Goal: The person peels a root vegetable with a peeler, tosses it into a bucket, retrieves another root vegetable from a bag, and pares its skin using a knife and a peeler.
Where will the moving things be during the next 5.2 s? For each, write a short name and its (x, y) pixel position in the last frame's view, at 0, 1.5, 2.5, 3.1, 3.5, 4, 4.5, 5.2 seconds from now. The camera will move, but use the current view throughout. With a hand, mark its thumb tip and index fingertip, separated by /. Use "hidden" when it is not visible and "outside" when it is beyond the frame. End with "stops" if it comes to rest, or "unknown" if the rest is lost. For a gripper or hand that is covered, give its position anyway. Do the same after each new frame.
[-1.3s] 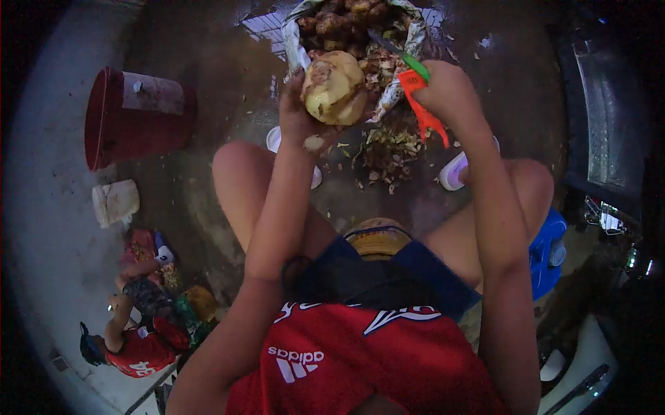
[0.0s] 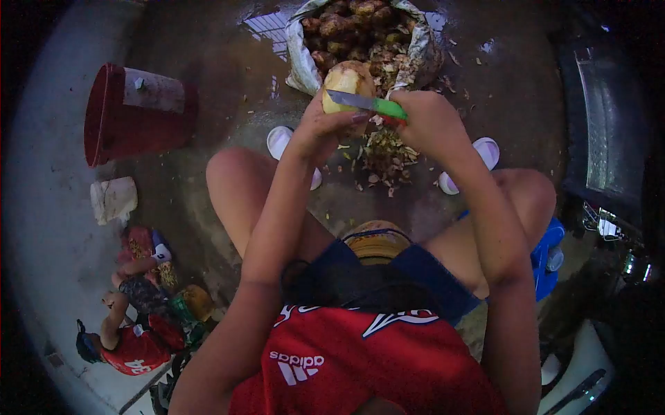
large partly peeled root vegetable: (348, 88) (353, 95) (363, 99) (360, 101) (354, 96) (352, 99) (354, 90) (358, 91)
green-handled knife: (372, 105) (389, 79) (407, 63) (410, 68) (384, 102) (401, 87) (371, 110) (377, 95)
orange peeler: (392, 120) (403, 107) (423, 100) (428, 110) (394, 119) (414, 121) hidden hidden
left hand: (358, 116)/(351, 81) (360, 134)/(352, 81) (376, 133)/(359, 83) (373, 140)/(355, 79) (370, 130)/(352, 75) (367, 130)/(347, 74) (365, 119)/(342, 84) (362, 119)/(349, 94)
right hand: (398, 121)/(391, 107) (406, 106)/(404, 93) (428, 91)/(431, 85) (429, 97)/(429, 87) (404, 121)/(407, 109) (413, 115)/(413, 102) (404, 119)/(402, 113) (405, 102)/(406, 99)

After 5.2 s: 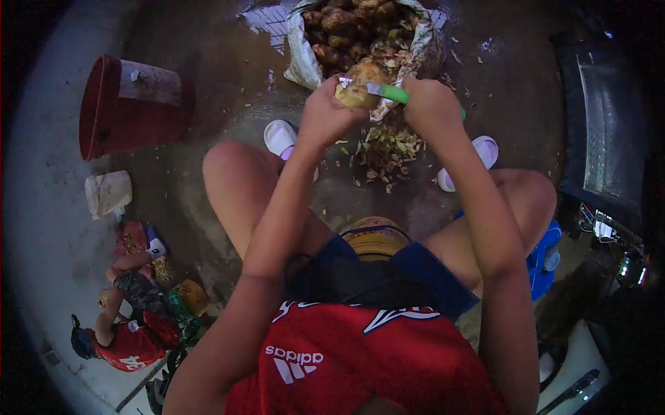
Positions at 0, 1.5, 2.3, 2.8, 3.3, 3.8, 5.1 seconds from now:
large partly peeled root vegetable: (362, 85) (331, 71) (357, 82) (374, 89) (363, 90) (359, 94) (356, 96)
green-handled knife: (381, 90) (407, 66) (388, 69) (404, 69) (388, 99) stops
orange peeler: hidden (423, 111) (399, 97) (423, 108) (401, 113) hidden (396, 117)
left hand: (365, 114)/(352, 88) (285, 62)/(325, 53) (319, 65)/(357, 65) (379, 118)/(376, 72) (374, 123)/(359, 80) (372, 129)/(352, 73) (367, 131)/(345, 69)
right hand: (410, 98)/(411, 95) (421, 99)/(423, 80) (409, 99)/(409, 84) (424, 97)/(422, 84) (415, 112)/(414, 105) (414, 119)/(412, 112) (412, 119)/(410, 110)

